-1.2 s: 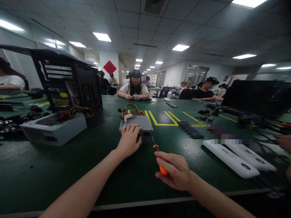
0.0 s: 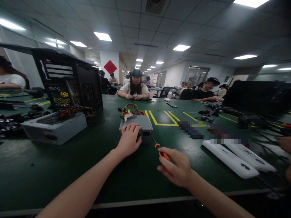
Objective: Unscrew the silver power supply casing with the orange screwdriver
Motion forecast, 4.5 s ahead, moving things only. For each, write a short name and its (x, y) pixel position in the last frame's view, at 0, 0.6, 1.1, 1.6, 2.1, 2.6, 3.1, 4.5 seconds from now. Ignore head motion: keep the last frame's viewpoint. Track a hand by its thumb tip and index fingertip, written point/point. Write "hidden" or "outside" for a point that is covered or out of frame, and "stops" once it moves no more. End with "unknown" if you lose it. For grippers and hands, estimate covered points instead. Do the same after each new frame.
left hand: (140, 136)/(143, 129) (142, 138)/(148, 135) (142, 139)/(147, 136) stops
right hand: (161, 167)/(159, 161) (164, 163)/(160, 154) (159, 164)/(161, 159) (158, 178)/(157, 159) (159, 178)/(156, 162) (160, 173)/(159, 162) (165, 163)/(161, 157) (166, 158)/(165, 152)

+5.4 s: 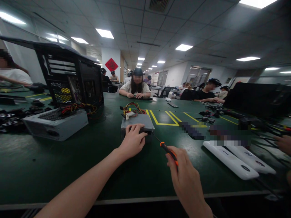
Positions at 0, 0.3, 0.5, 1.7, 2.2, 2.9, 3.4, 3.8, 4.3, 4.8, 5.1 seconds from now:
left hand: (144, 138)/(148, 135) (144, 138)/(149, 135) (144, 139)/(151, 134) (144, 138)/(149, 136) (143, 137)/(147, 136) (142, 136)/(145, 134) (142, 136)/(145, 136) (142, 135)/(145, 135) (142, 135)/(145, 134) (141, 133)/(145, 127) (141, 133)/(146, 128)
right hand: (169, 156)/(167, 150) (168, 158)/(164, 149) (170, 156)/(167, 149) (171, 156)/(168, 151) (170, 156)/(170, 151) (170, 157)/(167, 151) (172, 156)/(170, 150) (171, 156)/(170, 150) (168, 158)/(167, 148) (169, 158)/(170, 148) (167, 160)/(163, 156)

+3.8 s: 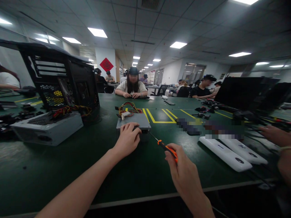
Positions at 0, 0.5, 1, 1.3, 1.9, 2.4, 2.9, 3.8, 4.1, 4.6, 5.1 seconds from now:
orange and black screwdriver: (163, 145) (160, 146) (160, 146) (160, 145) (157, 147) (161, 144) (159, 147) (162, 145) stops
left hand: (138, 135)/(141, 134) (138, 134)/(140, 133) (137, 133)/(141, 126) stops
right hand: (167, 153)/(166, 148) (163, 156)/(162, 146) (165, 156)/(165, 146) (162, 159)/(158, 155) (160, 156)/(158, 149) (166, 154)/(164, 146) (163, 157)/(162, 148) (165, 153)/(167, 148) (169, 155)/(166, 146) (168, 155)/(163, 147) (167, 155)/(165, 149)

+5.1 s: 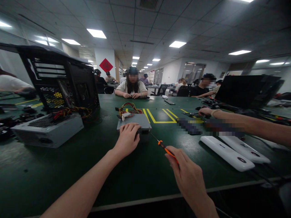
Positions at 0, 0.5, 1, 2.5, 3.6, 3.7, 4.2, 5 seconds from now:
right hand: (168, 156)/(167, 150) (167, 158)/(164, 150) (164, 159)/(163, 150) (164, 160)/(160, 149) (165, 160)/(162, 149) (167, 158)/(165, 149) (166, 158)/(163, 151) (165, 159)/(161, 150)

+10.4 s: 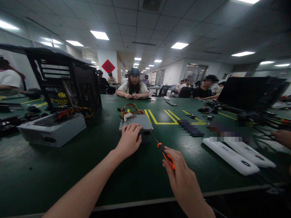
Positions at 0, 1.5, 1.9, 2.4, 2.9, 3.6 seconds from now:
left hand: (140, 136)/(144, 129) (143, 140)/(148, 136) (142, 138)/(147, 135) (139, 134)/(143, 129) stops

